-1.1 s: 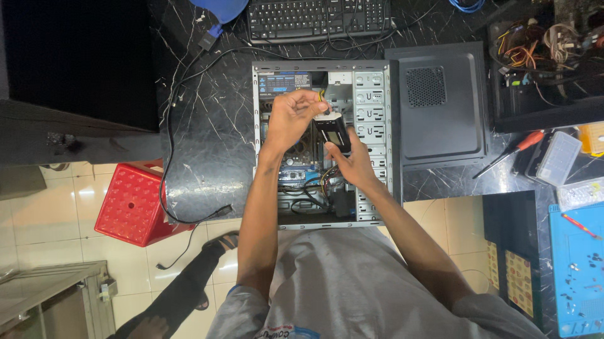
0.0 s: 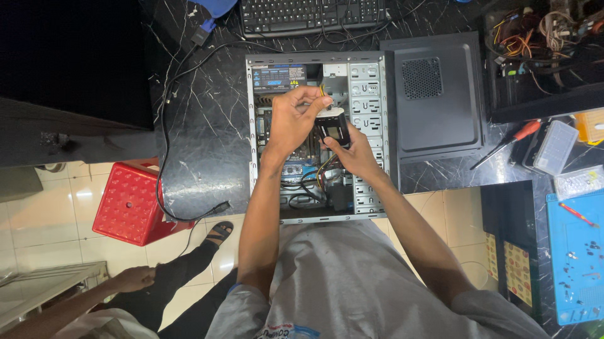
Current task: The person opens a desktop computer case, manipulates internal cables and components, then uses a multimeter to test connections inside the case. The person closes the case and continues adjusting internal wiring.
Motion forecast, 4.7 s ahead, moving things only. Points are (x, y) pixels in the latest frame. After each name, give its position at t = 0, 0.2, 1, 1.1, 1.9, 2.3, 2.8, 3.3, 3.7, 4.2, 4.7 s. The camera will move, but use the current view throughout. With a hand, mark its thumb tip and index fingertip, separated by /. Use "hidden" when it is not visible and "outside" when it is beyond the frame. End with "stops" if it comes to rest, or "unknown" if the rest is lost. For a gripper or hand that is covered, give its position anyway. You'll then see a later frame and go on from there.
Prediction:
black power supply tester: (333, 129) (334, 129) (331, 131) (331, 129) (337, 130) (339, 130) (339, 126) (338, 125) (332, 122) (326, 115) (308, 122)
yellow and black connector cable: (323, 91) (324, 91) (321, 92) (320, 90) (327, 92) (329, 93) (330, 89) (330, 80) (331, 81) (311, 83) (290, 105)
left hand: (331, 104)/(326, 101) (332, 105)/(327, 102) (329, 103)/(327, 99) (328, 103)/(326, 99) (334, 104)/(331, 103) (338, 107)/(335, 104) (336, 101)/(335, 100) (336, 90)/(340, 91) (333, 80)/(335, 84) (315, 82)/(320, 94) (306, 135)/(296, 128)
right hand: (323, 144)/(323, 139) (324, 144)/(324, 138) (324, 143)/(324, 140) (324, 143)/(324, 139) (329, 140)/(330, 137) (328, 140)/(330, 137) (332, 136)/(331, 135) (329, 134)/(328, 132) (326, 131)/(324, 133) (319, 119)/(318, 132) (315, 138)/(325, 133)

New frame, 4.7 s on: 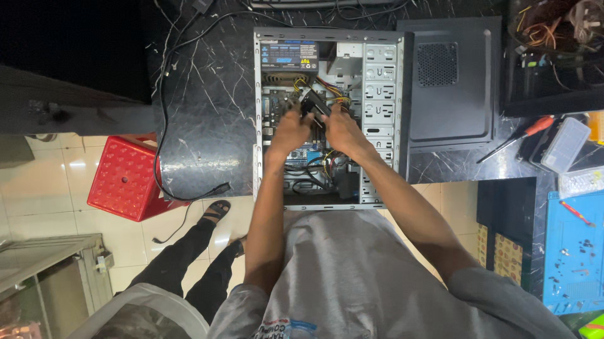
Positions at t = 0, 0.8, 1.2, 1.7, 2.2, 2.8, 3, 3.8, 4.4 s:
black power supply tester: (315, 104) (306, 112) (308, 119) (310, 128) stops
yellow and black connector cable: (299, 84) (308, 105) (308, 105) (308, 105) (308, 105) hidden hidden hidden hidden
black mains power cord: (163, 134) (163, 134) (163, 134) (155, 169) (148, 144) (146, 99) (151, 92) (149, 77) (157, 74)
left hand: (314, 117)/(304, 109) (316, 126)/(289, 114) (236, 149)/(242, 141) (212, 194)/(213, 175) (206, 131)/(206, 122) (223, 68)/(230, 65) (228, 70)/(233, 64) (239, 72)/(247, 63) (248, 65)/(254, 66)
right hand: (323, 121)/(334, 116) (317, 132)/(320, 120) (270, 134)/(270, 128) (186, 183)/(184, 176) (210, 138)/(211, 130) (251, 52)/(254, 36) (252, 47)/(256, 26) (254, 45)/(263, 20) (254, 43)/(262, 21)

